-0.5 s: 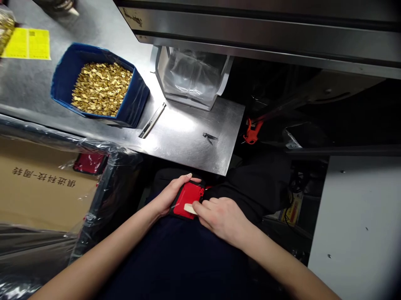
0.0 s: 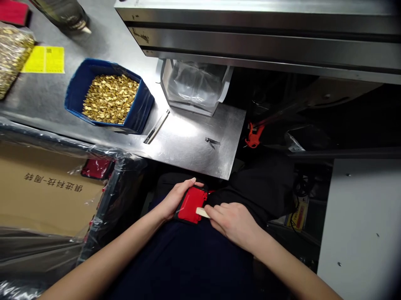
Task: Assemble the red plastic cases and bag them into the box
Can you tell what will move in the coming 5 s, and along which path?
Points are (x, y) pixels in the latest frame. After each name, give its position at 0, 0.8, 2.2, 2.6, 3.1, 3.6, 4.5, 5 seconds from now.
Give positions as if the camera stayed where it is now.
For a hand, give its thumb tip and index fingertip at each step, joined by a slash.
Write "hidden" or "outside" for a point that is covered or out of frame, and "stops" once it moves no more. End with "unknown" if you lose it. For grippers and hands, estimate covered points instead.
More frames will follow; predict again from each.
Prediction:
half-round wooden scraper: (203, 212) (199, 206) (195, 203) (196, 202) (204, 202) (196, 210) (202, 208) (195, 202)

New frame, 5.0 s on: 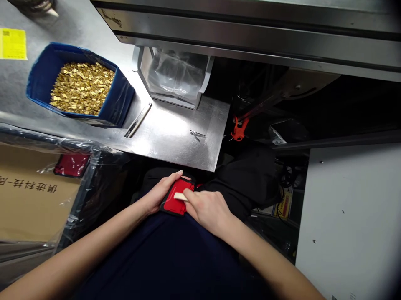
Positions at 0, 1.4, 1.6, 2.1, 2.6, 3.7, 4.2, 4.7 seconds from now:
red and black plastic case: (177, 197) (165, 195) (168, 190) (175, 186) (177, 195) (151, 215) (192, 189) (187, 186)
half-round wooden scraper: (181, 197) (167, 127) stops
orange air blow gun: (239, 128) (239, 128) (239, 128) (236, 131) (235, 191) (245, 196) (252, 202) (250, 203)
left hand: (184, 171)/(190, 180) (169, 169)/(185, 177) (170, 166)/(187, 176) (171, 164)/(187, 173) (175, 170)/(188, 177) (132, 199)/(171, 182) (188, 187)/(193, 172) (192, 193)/(193, 179)
right hand: (187, 202)/(188, 200) (236, 143)/(234, 140) (254, 142)/(249, 130) (239, 131)/(233, 125) (249, 190)/(245, 190) (243, 206)/(252, 201) (262, 214)/(262, 211) (256, 197)/(250, 192)

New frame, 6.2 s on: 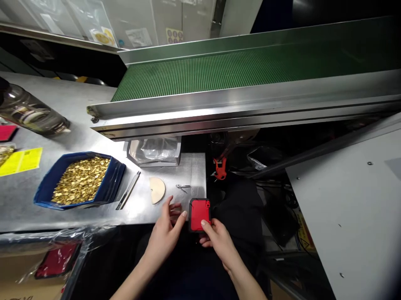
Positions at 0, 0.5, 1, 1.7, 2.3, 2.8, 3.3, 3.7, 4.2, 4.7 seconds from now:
red and black plastic case: (199, 215) (199, 201) stops
clear plastic bag: hidden hidden hidden (188, 170) (223, 203) (236, 243) (229, 199) (231, 215) (223, 227) (206, 232)
left hand: (184, 212)/(177, 198) (168, 171)/(167, 173) (166, 141)/(162, 143) (185, 173)/(183, 178) (212, 209)/(220, 197) (240, 230)/(236, 230) (213, 200)/(211, 207) (227, 229)/(224, 218) (210, 223)/(209, 222) (198, 238)/(198, 238)
right hand: (203, 220)/(200, 226) (201, 210)/(209, 214) (238, 202)/(235, 211) (197, 197)/(198, 186) (218, 217)/(210, 223) (237, 262)/(233, 273) (248, 215)/(244, 214) (237, 218)/(237, 232) (227, 228)/(238, 245) (214, 222)/(216, 229)

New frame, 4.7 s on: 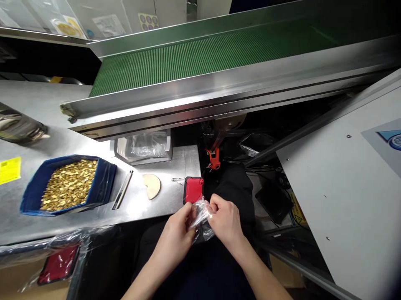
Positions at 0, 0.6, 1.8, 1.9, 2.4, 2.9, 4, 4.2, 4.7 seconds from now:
red and black plastic case: (194, 190) (192, 191) (194, 211) (197, 211) (191, 210) (186, 210) (185, 217) (183, 229) (180, 245)
clear plastic bag: (202, 218) (174, 221) (187, 208) (190, 209) (184, 207) (183, 208) (184, 215) (181, 228) (180, 256)
left hand: (194, 225)/(193, 225) (169, 210)/(166, 217) (198, 219)/(201, 220) (199, 219)/(203, 219) (178, 212)/(178, 215) (175, 210)/(173, 215) (170, 226)/(168, 235) (168, 237)/(169, 247) (180, 229)/(184, 226)
right hand: (209, 209)/(211, 215) (194, 201)/(191, 206) (206, 229)/(201, 226) (205, 227)/(199, 224) (195, 222)/(201, 198) (201, 207)/(201, 212) (205, 221)/(203, 226) (198, 244)/(196, 249) outside

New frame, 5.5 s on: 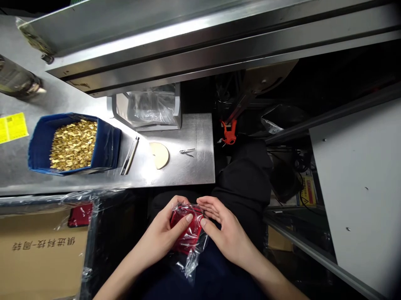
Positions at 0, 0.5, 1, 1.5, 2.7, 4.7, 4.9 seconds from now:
red and black plastic case: (186, 228) (186, 227) (185, 227) (184, 226) (174, 236) (42, 232) (31, 229)
clear plastic bag: (188, 237) (188, 235) (188, 236) (187, 235) (176, 237) (42, 232) (31, 229)
left hand: (192, 215)/(191, 210) (191, 214)/(189, 209) (188, 213)/(187, 210) (189, 213)/(187, 209) (175, 237)/(178, 218) (34, 230)/(34, 225) outside
right hand: (202, 221)/(199, 202) (199, 216)/(195, 211) (199, 220)/(195, 211) (199, 222)/(194, 208) (184, 225)/(178, 215) (192, 208)/(191, 210) (190, 206)/(190, 210)

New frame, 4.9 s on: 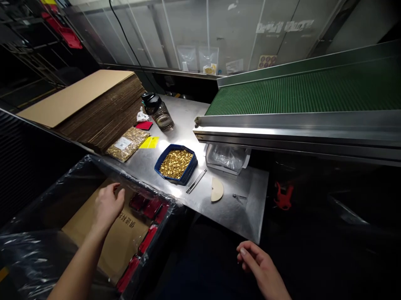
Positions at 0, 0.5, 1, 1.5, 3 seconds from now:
small brass inserts: hidden hidden (179, 155) (267, 228) (287, 252)
left hand: (129, 188)/(124, 185) (185, 160)/(179, 161) (185, 157)/(180, 159) (274, 231)/(270, 239) (289, 251)/(278, 249)

